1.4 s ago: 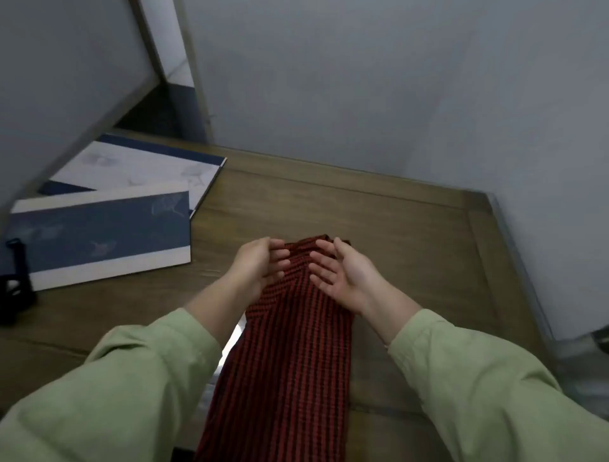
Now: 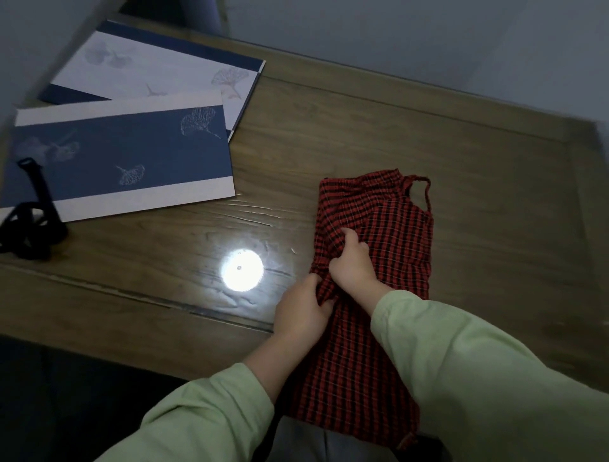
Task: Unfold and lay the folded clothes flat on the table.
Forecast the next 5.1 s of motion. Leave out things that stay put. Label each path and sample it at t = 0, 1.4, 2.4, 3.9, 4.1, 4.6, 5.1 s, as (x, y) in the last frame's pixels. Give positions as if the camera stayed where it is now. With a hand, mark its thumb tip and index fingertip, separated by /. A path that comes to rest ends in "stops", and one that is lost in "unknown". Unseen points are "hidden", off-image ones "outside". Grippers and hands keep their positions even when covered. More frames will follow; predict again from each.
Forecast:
red and black checked smock: (360, 319) (470, 335) (491, 339) (423, 306) (422, 303) (423, 305) (408, 279)
left hand: (334, 296)/(324, 284) (561, 340)/(547, 287) (588, 380)/(558, 330) (387, 221)/(378, 206) (358, 213)/(342, 196) (392, 245)/(369, 200) (244, 215)/(229, 207)
right hand: (335, 260)/(342, 228) (556, 287)/(547, 247) (564, 311)/(576, 279) (420, 251)/(428, 246) (412, 244)/(416, 246) (370, 199)/(372, 201) (302, 230)/(296, 220)

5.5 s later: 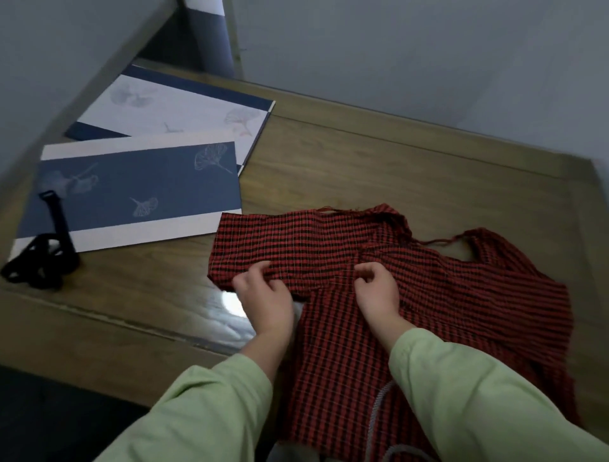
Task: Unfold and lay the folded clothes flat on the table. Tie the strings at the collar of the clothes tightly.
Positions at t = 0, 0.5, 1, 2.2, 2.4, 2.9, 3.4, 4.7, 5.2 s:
red and black checked smock: (414, 319) (407, 341) (431, 345) (481, 357) (548, 361) (480, 367) (453, 358) (443, 384) (435, 366)
left hand: (272, 282)/(268, 264) (371, 271)/(359, 250) (406, 259)/(393, 254) (566, 307)/(552, 290) outside (490, 329)/(497, 315) (394, 332)/(396, 309) (404, 383)/(409, 364) (394, 344)/(397, 309)
right hand: (359, 279)/(353, 268) (436, 301)/(449, 280) (479, 301)/(478, 286) (576, 345)/(579, 325) outside (566, 371)/(551, 351) (498, 355)/(489, 339) (488, 424)/(476, 403) (491, 376)/(493, 338)

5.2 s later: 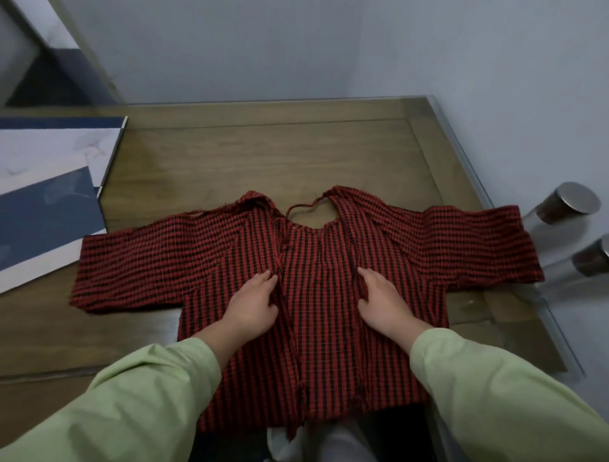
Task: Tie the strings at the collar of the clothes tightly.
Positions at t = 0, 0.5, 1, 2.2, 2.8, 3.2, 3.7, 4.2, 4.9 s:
red and black checked smock: (319, 310) (322, 291) (322, 277) (319, 260) (319, 248) (321, 255) (319, 251) (317, 263) (322, 262)
left hand: (272, 303)/(273, 271) (278, 234)/(279, 221) (268, 209)/(279, 201) (299, 176)/(302, 173) (313, 176)/(317, 176) (306, 172)/(306, 183) (308, 170)/(314, 167) (313, 175)/(311, 168) (310, 172)/(309, 166)
right hand: (361, 299)/(360, 268) (346, 230)/(342, 209) (342, 216)/(337, 203) (312, 181)/(309, 180) (297, 154)/(295, 153) (305, 166)/(301, 170) (309, 159)/(303, 148) (307, 189)/(315, 170) (315, 173)/(308, 179)

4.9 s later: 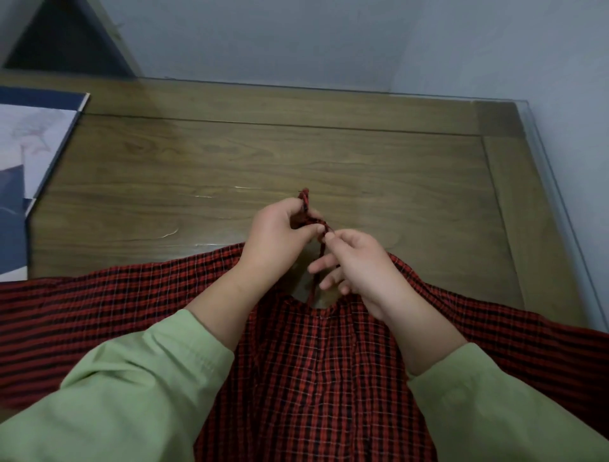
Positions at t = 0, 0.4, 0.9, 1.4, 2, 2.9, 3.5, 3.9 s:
red and black checked smock: (316, 391) (312, 391) (308, 387) (307, 384) (312, 385) (312, 385) (309, 383) (305, 382)
left hand: (320, 227)/(320, 219) (307, 217)/(316, 210) (290, 231)/(299, 222) (288, 235)/(299, 229) (306, 238)/(314, 240) (310, 250)/(324, 253) (315, 242)/(324, 249) (311, 246)/(311, 236)
right hand: (327, 233)/(316, 237) (333, 211)/(323, 208) (345, 223)/(335, 223) (350, 231)/(340, 232) (321, 242)/(320, 246) (313, 250)/(310, 247) (324, 247)/(319, 240) (313, 256)/(313, 252)

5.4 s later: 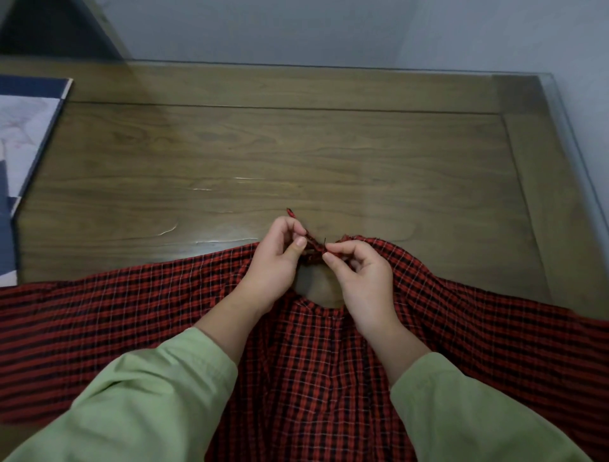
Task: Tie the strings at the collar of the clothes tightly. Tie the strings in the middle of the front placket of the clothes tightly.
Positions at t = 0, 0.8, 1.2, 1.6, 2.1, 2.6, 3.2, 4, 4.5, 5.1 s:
red and black checked smock: (319, 389) (320, 388) (315, 386) (314, 385) (312, 385) (316, 387) (318, 354) (318, 338) (318, 338) (319, 345)
left hand: (302, 240)/(306, 236) (289, 236)/(284, 232) (315, 256)/(308, 216) (307, 238)/(301, 217) (304, 233)/(299, 219) (263, 271)/(254, 265) (245, 219)/(244, 214) (288, 273)/(294, 238) (288, 432)/(306, 412) outside
right hand: (323, 254)/(325, 246) (342, 250)/(344, 247) (329, 247)/(334, 240) (335, 245)/(338, 246) (335, 243)/(336, 242) (386, 274)/(391, 270) (396, 232)/(389, 220) (380, 270)/(375, 224) (355, 422)/(346, 379) outside

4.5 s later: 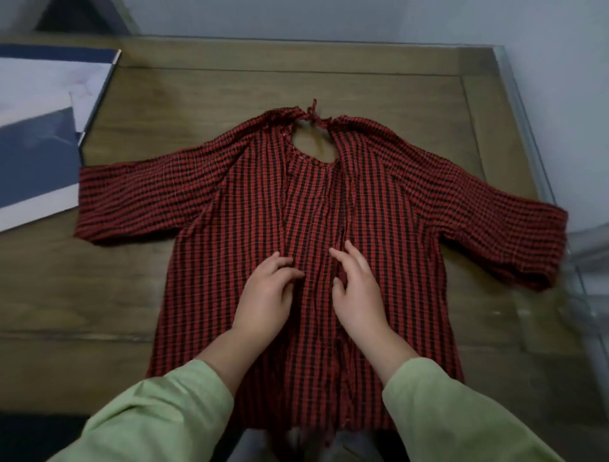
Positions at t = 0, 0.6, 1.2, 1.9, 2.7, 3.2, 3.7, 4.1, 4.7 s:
left hand: (286, 285)/(300, 273) (285, 343)/(299, 321) (294, 304)/(301, 309) (309, 319)/(317, 333) (309, 304)/(313, 320) (311, 321)/(312, 311) (310, 312)/(315, 302) (308, 316)/(307, 303) (284, 302)/(295, 306)
right hand: (336, 277)/(329, 247) (323, 349)/(335, 322) (338, 368)/(323, 337) (310, 320)/(308, 324) (321, 302)/(319, 309) (300, 335)/(304, 311) (313, 340)/(314, 328) (323, 300)/(316, 300) (355, 306)/(347, 306)

